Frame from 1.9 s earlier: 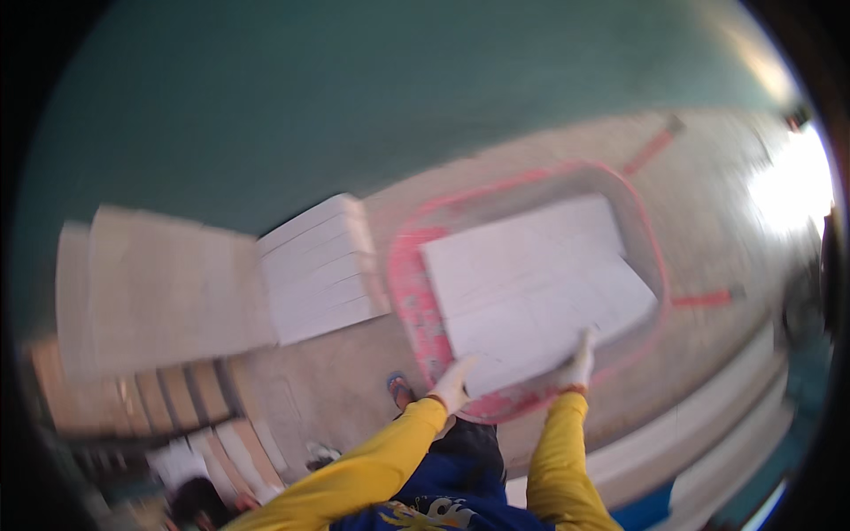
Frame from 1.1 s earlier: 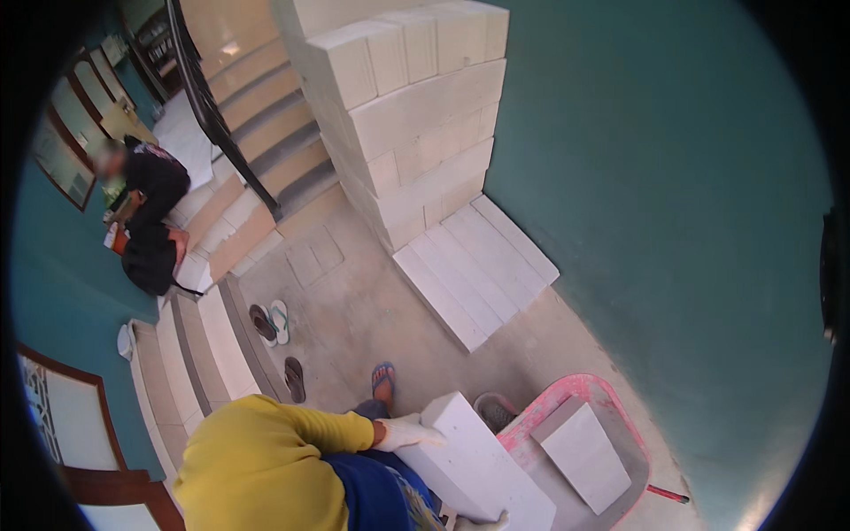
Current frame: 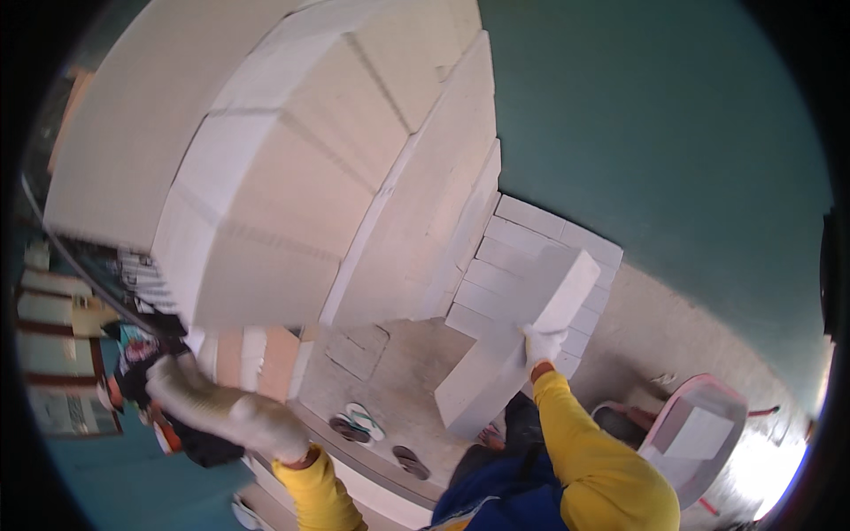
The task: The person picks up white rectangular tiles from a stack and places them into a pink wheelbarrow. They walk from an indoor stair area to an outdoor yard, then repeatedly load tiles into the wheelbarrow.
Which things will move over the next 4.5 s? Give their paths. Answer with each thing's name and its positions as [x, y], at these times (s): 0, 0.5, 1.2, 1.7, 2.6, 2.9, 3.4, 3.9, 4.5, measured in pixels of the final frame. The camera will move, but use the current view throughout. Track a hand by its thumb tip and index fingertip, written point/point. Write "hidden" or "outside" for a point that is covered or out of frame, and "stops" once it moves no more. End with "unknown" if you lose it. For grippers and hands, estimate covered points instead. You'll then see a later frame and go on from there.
white rectangular block: [515, 342] [487, 258] [472, 256] stops
white rectangular block: [696, 434] [696, 434] [696, 434] [696, 434] [696, 434] [700, 451] [700, 452] [682, 477] [656, 492]
left hand: [238, 406]/[161, 375] [192, 272]/[110, 301] [208, 251]/[114, 278] [233, 237]/[173, 221] [436, 480]/[421, 467] [449, 516]/[432, 507] [619, 485]/[603, 473] [634, 479]/[623, 471] [637, 492]/[628, 475]
right hand: [522, 328]/[559, 329] [480, 251]/[518, 252] [491, 261]/[507, 262] [585, 433]/[594, 432] [664, 482]/[657, 476] [680, 453]/[669, 443] [677, 456]/[669, 452] [671, 490]/[650, 486] [678, 489]/[669, 479]

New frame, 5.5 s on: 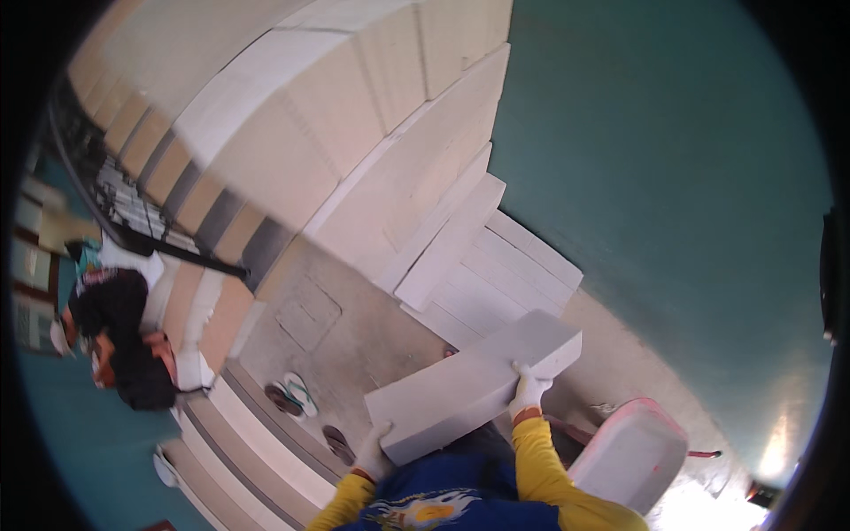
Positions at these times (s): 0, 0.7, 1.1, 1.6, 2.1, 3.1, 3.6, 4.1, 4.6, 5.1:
white rectangular block: [475, 386] [481, 270] [473, 262] [474, 257] [474, 257] [474, 257] [474, 257] [474, 257] [474, 257] hidden
left hand: [388, 426]/[401, 421] [417, 324]/[435, 320] [405, 314]/[425, 322] [367, 376]/[366, 383] [366, 419]/[364, 417] outside/[524, 524] [594, 522]/[586, 524] [654, 518]/[648, 518] [664, 514]/[659, 513] [716, 460]/[720, 444]
right hand: [516, 365]/[544, 370] [486, 236]/[521, 238] [492, 237]/[511, 233] [514, 417]/[525, 416] outside outside outside outside outside outside

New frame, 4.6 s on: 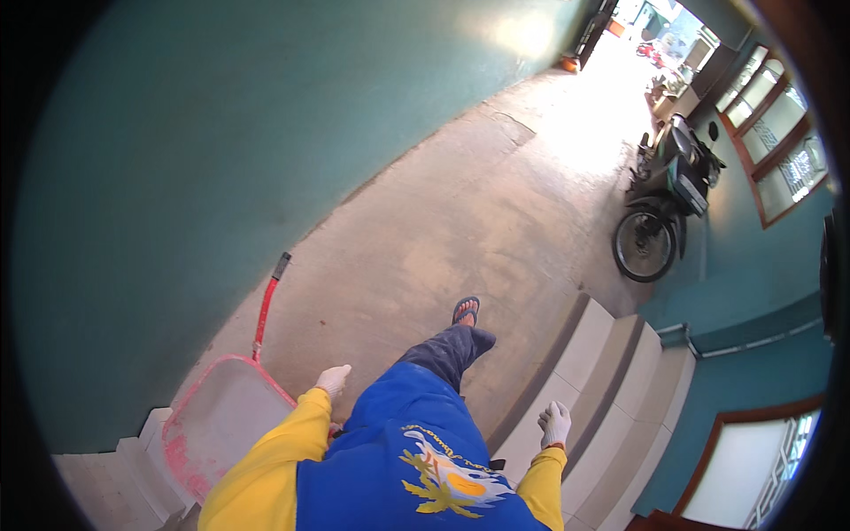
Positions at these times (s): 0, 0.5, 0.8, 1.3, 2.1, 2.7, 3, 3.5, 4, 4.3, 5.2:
pink wheelbarrow: [228, 425] [228, 425] [295, 443] [406, 456] hidden hidden hidden hidden [622, 149] [629, 140] [639, 116]
left hand: [354, 368]/[351, 375] [305, 263]/[284, 259] [299, 267]/[289, 270] [294, 271]/[289, 280] [405, 174]/[403, 175] [481, 117]/[480, 117] [506, 99]/[507, 99] [524, 91]/[526, 91] [554, 76]/[555, 77] [565, 70]/[566, 70] [587, 61]/[588, 61]
right hand: [555, 407]/[555, 406] [504, 427]/[502, 432] [458, 398]/[460, 407] [443, 405]/[430, 407] [542, 297]/[538, 299] [588, 209]/[585, 208] [597, 192]/[592, 192] [617, 158]/[614, 158] [631, 127]/[629, 126] [636, 119]/[634, 118] [643, 99]/[642, 98]

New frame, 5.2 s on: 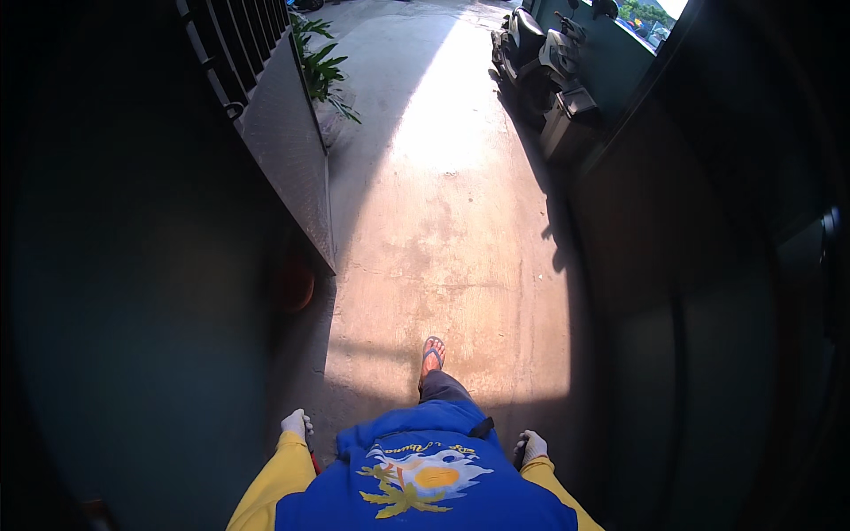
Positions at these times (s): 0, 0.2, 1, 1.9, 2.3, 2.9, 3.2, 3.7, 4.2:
pink wheelbarrow: [519, 454] [528, 413] [513, 186] [483, 72] [467, 53] [461, 31] [461, 20] [461, 14] [465, 6]
left hand: [300, 411]/[302, 416] [302, 370]/[305, 375] [340, 170]/[343, 172] [364, 77]/[365, 77] [367, 55]/[369, 54] [380, 33]/[382, 32] [385, 23]/[388, 22] [396, 11]/[398, 11] [409, 5]/[411, 5]
right hand: [526, 431]/[522, 436] [534, 391]/[531, 396] [523, 184]/[520, 187] [488, 78]/[485, 78] [471, 55]/[470, 55] [466, 34]/[465, 35] [466, 25]/[464, 25] [466, 18]/[464, 19] [471, 10]/[469, 11]

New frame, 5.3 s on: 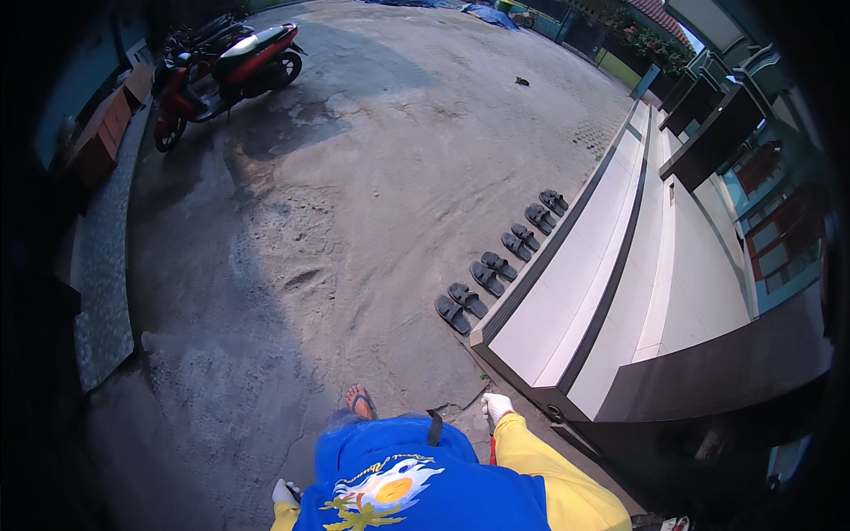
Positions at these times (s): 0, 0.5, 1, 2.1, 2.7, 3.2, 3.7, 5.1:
pink wheelbarrow: [493, 446] [442, 299] [426, 193] [418, 82] [412, 51] [407, 34] [404, 24] [381, 8]
left hand: [272, 480]/[282, 484] [240, 328]/[247, 332] [262, 205]/[266, 208] [311, 85]/[314, 86] [331, 54]/[334, 56] [338, 36]/[340, 37] [341, 28]/[343, 28] [336, 11]/[337, 12]
right hand: [478, 391]/[475, 398] [437, 262]/[436, 269] [433, 180]/[431, 184] [421, 90]/[420, 91] [419, 59]/[418, 60] [412, 41]/[412, 42] [408, 32]/[407, 32] [384, 13]/[384, 14]

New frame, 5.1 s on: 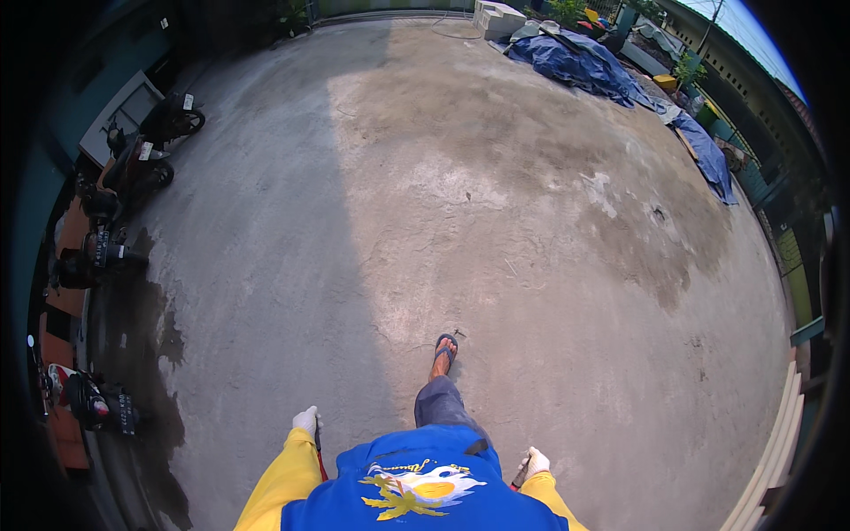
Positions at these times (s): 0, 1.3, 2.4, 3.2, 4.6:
pink wheelbarrow: [518, 478] [513, 143] [409, 51] [414, 38] [460, 14]
left hand: [310, 408]/[316, 418] [372, 129]/[375, 133] [400, 58]/[402, 61] [411, 39]/[412, 40] [408, 16]/[409, 16]
right hand: [530, 448]/[526, 453] [515, 155]/[514, 160] [486, 76]/[486, 76] [486, 46]/[485, 46] [464, 18]/[464, 19]

